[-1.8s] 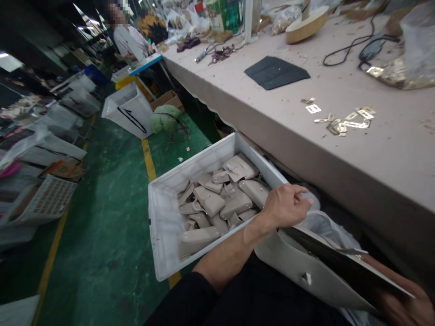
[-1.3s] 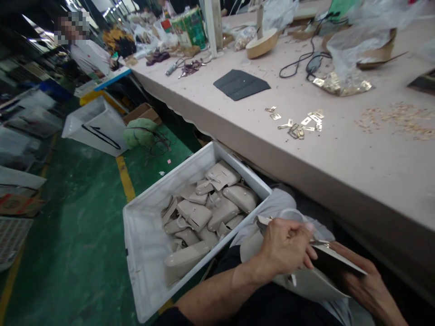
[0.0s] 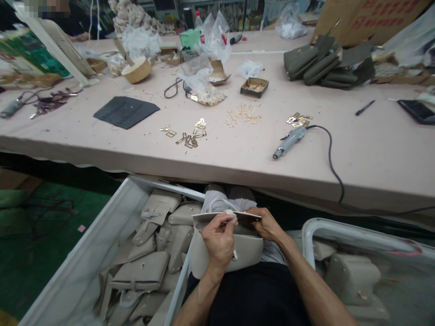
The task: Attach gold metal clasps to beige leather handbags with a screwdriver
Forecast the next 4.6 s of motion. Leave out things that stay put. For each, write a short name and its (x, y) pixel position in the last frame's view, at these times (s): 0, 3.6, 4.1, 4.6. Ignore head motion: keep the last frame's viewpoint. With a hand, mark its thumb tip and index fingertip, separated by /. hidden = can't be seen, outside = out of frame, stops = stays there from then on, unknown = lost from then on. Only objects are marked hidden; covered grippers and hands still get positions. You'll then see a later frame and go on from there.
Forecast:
beige leather handbag: (230, 244) hidden hidden (245, 235)
gold clasp plate: hidden hidden (297, 152) (291, 165)
right hand: (253, 222)/(247, 225) (308, 156)/(301, 156) (306, 155)/(298, 152) (298, 165)/(294, 165)

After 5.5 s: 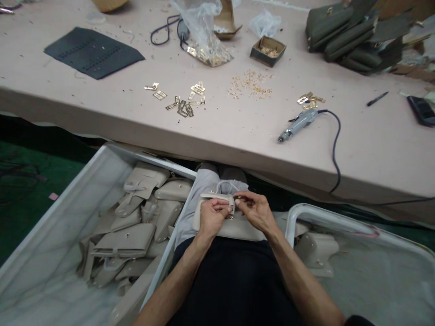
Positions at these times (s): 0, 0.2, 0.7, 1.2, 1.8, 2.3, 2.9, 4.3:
beige leather handbag: (231, 221) (232, 221) (231, 222) (231, 222) (231, 222) (230, 221) (229, 223) (231, 231)
left hand: (236, 207)/(231, 205) (236, 208)/(231, 205) (234, 209)/(231, 205) (234, 211)/(231, 205) (234, 210)/(231, 205) (235, 210)/(231, 205) (234, 213)/(229, 210) (238, 205)/(240, 200)

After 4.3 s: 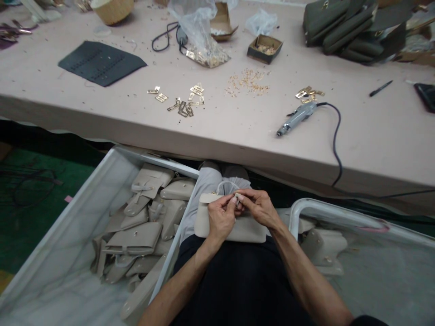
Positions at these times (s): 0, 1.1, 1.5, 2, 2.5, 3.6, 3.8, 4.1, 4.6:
left hand: (237, 198)/(239, 194) (239, 200)/(238, 193) (238, 199)/(236, 196) stops

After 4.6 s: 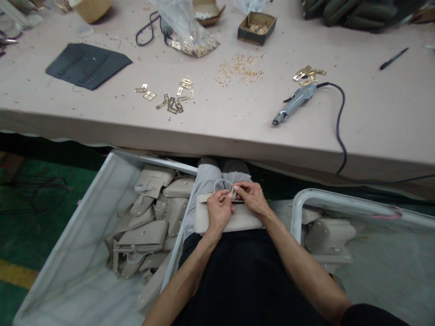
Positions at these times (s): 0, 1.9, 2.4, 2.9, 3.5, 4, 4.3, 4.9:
beige leather handbag: (230, 216) hidden (218, 205) (221, 210) (223, 213) stops
gold clasp plate: (233, 193) hidden (224, 190) (226, 189) (225, 189) (227, 189) (227, 189) hidden
gold clasp backing plate: hidden (173, 102) (196, 112) (195, 111) (192, 108) (230, 182) (228, 185) (226, 187)
right hand: (234, 187)/(231, 189) (174, 106)/(176, 104) (201, 115)/(204, 114) (202, 113)/(199, 112) (197, 113)/(196, 112) (229, 177)/(229, 172) (228, 181)/(228, 181) (225, 184)/(226, 184)

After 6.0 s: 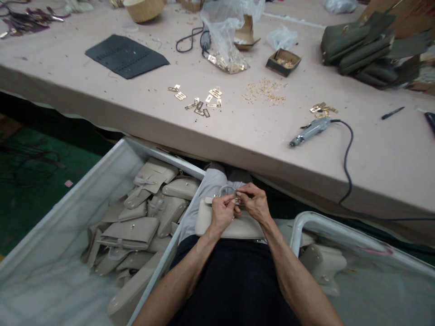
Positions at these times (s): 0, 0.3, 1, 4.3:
beige leather handbag: (231, 221) (231, 223) (233, 219) (230, 204)
grey corded electric screwdriver: (311, 131) (311, 131) (311, 131) (304, 97)
left hand: (237, 200)/(241, 196) (238, 199)/(241, 198) (239, 196)/(238, 200) (235, 189)/(237, 195)
right hand: (240, 192)/(236, 191) (238, 192)/(236, 190) (297, 142)/(297, 143) (309, 78)/(310, 88)

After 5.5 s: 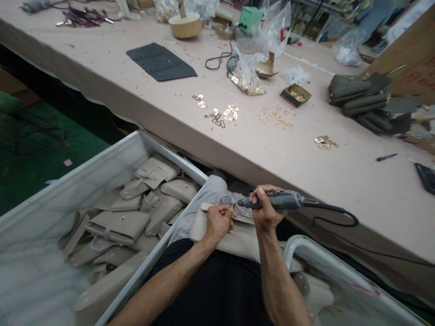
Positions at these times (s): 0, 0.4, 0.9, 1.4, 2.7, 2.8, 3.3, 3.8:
right hand: (260, 189)/(264, 193) (257, 193)/(263, 194) (256, 194)/(263, 196) (258, 194)/(263, 196) (260, 193)/(264, 196) (263, 192)/(266, 196) (273, 190)/(276, 195) (272, 190)/(275, 194)

